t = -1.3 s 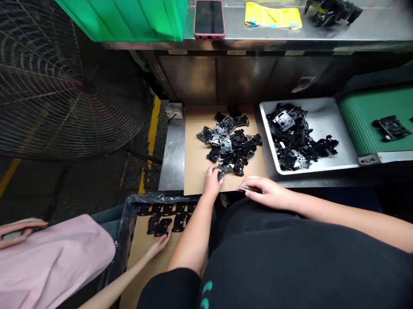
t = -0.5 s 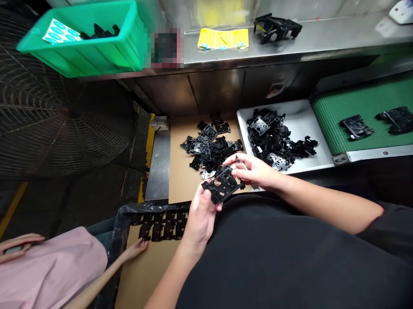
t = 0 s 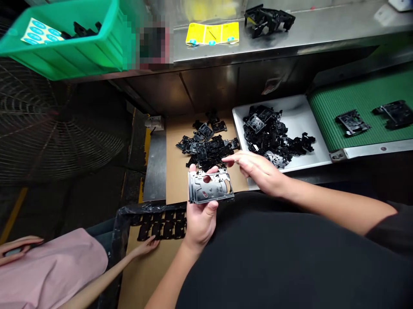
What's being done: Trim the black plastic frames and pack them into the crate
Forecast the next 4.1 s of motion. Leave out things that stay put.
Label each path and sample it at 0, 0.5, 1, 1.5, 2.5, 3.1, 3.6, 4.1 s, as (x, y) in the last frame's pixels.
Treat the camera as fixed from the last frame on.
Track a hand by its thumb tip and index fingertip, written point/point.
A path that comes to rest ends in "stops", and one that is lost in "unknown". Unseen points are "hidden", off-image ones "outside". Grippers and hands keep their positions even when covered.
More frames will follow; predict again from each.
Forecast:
black plastic frame: (210, 186) (211, 182) (211, 178) (213, 173) (228, 191) (229, 173) (235, 169) (230, 173)
slim metal trimming knife: (230, 174) (225, 185) (225, 181) (250, 158) (259, 163) (274, 169) (276, 162) (272, 173)
left hand: (215, 197)/(190, 169) (222, 195)/(188, 167) (225, 191)/(190, 163) (216, 189)/(186, 153) (240, 222)/(198, 163) (229, 193)/(212, 158) (221, 177)/(227, 166) (236, 197)/(211, 161)
right hand: (237, 165)/(223, 165) (230, 188)/(228, 184) (231, 183)/(229, 184) (235, 170)/(223, 151) (241, 185)/(221, 153) (248, 186)/(248, 175) (253, 174)/(256, 167) (250, 186)/(247, 174)

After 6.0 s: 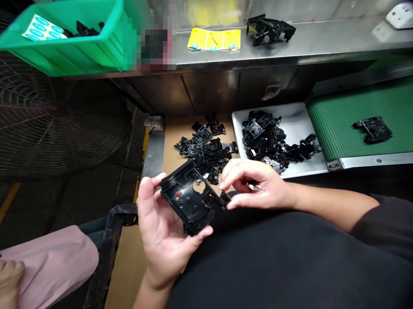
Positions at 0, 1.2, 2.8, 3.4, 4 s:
black plastic frame: (192, 197) (149, 224) hidden hidden hidden
black plastic frame: hidden (232, 151) (232, 151) (227, 150) (218, 169)
black plastic frame: hidden (182, 191) (207, 180) (224, 185) (224, 185)
slim metal trimming knife: (254, 187) (162, 241) (214, 185) (224, 156) (251, 164)
left hand: (215, 228)/(147, 180) (150, 225)/(159, 216) (143, 223)/(137, 224) (192, 201)/(190, 198) (204, 182)/(210, 168)
right hand: (229, 214)/(223, 194) (159, 245)/(149, 242) (204, 189)/(200, 183) (212, 158)/(215, 159) (236, 175)/(235, 172)

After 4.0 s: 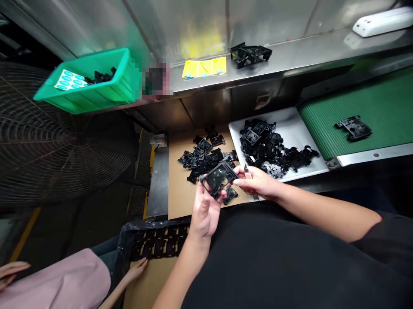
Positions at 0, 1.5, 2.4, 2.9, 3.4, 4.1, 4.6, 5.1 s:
black plastic frame: (219, 179) (213, 195) (217, 189) (221, 206) (214, 192) (214, 192) (215, 206) (214, 206)
slim metal trimming knife: (247, 171) hidden (250, 183) (243, 181) (250, 187) (248, 193) (254, 201) (252, 202)
left hand: (205, 192)/(210, 178) (228, 205)/(190, 184) (223, 219)/(195, 178) (235, 231)/(197, 188) (214, 209)/(203, 184) (215, 215)/(196, 181) (224, 234)/(195, 218) (226, 236)/(177, 223)
right hand: (233, 183)/(234, 180) (232, 197)/(236, 196) (233, 209)/(233, 190) (229, 195)/(216, 179) (230, 202)/(228, 193) (228, 209)/(223, 196) (237, 220)/(226, 207) (236, 219)/(224, 209)

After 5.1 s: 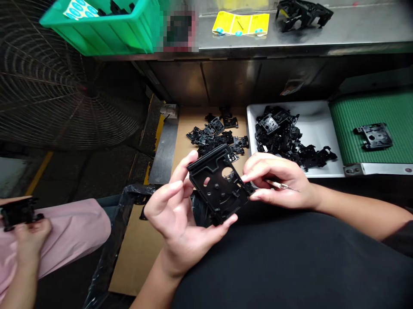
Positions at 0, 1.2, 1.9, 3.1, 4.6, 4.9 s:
black plastic frame: (219, 185) (202, 196) (179, 205) (188, 234) hidden hidden
black plastic frame: hidden hidden hidden (232, 181) (245, 181) (244, 174)
slim metal trimming knife: (276, 185) (269, 193) (234, 199) hidden (264, 152) hidden
left hand: (234, 214)/(194, 187) (223, 226)/(171, 179) (199, 231)/(149, 191) (189, 233)/(184, 231) (230, 174)/(246, 173) (238, 181)/(234, 157)
right hand: (252, 199)/(243, 185) (238, 216)/(233, 198) (208, 225)/(204, 204) (233, 186)/(230, 177) (243, 158)/(239, 160) (252, 154)/(241, 152)

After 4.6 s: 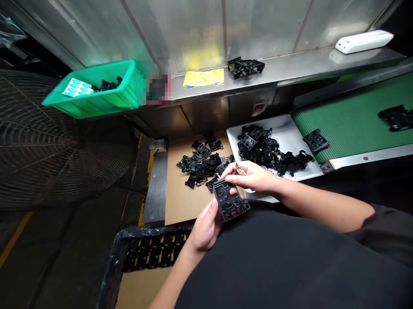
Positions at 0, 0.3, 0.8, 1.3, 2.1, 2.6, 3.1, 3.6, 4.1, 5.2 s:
black plastic frame: (230, 200) (227, 194) (219, 193) (219, 197) (219, 183) (226, 198) (218, 190) (224, 190) (219, 190) (211, 195)
slim metal trimming knife: (240, 171) hidden hidden hidden (253, 177) (247, 175) (254, 190) (252, 184) (254, 191) (252, 192)
left hand: (216, 197)/(232, 192) (222, 202)/(218, 180) (228, 205)/(197, 180) (231, 208)/(201, 183) (237, 212)/(200, 175) unknown
right hand: (223, 181)/(222, 182) (229, 175)/(221, 175) (236, 198)/(239, 196) (236, 202)/(239, 204) (232, 194)/(235, 184) (232, 189)/(222, 171) (234, 205)/(234, 192) (234, 195)/(239, 190) (236, 203)/(233, 192) (235, 207)/(228, 195)

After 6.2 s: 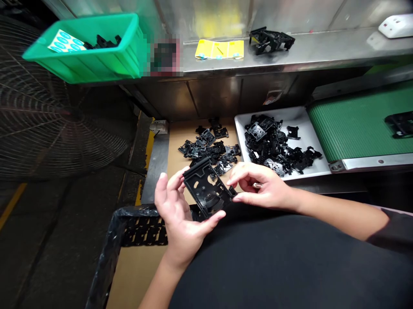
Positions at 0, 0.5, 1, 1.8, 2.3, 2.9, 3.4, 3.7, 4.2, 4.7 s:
black plastic frame: (208, 187) (202, 192) (174, 208) (157, 232) (174, 258) (169, 249) (171, 256) stops
black plastic frame: hidden hidden hidden (214, 175) (214, 175) (215, 173) (206, 191) (222, 197) (226, 187) (219, 196)
slim metal trimming knife: (256, 185) (253, 188) (228, 196) (181, 230) (192, 220) (235, 174) (225, 177) (236, 175) (251, 184) (238, 194)
left hand: (225, 211)/(164, 176) (220, 215)/(164, 180) (202, 225)/(160, 192) (166, 233)/(162, 226) (178, 257)/(171, 256) (173, 244)/(170, 241) (201, 195)/(202, 184) (216, 193)/(215, 182) (222, 191)/(214, 176) (226, 209)/(197, 177)
right hand: (234, 202)/(229, 188) (230, 207)/(225, 193) (208, 216)/(204, 204) (175, 240)/(168, 234) (186, 229)/(186, 226) (223, 180)/(218, 174) (211, 188)/(212, 184) (224, 183)/(223, 179) (235, 191)/(230, 171) (245, 193)/(235, 187)

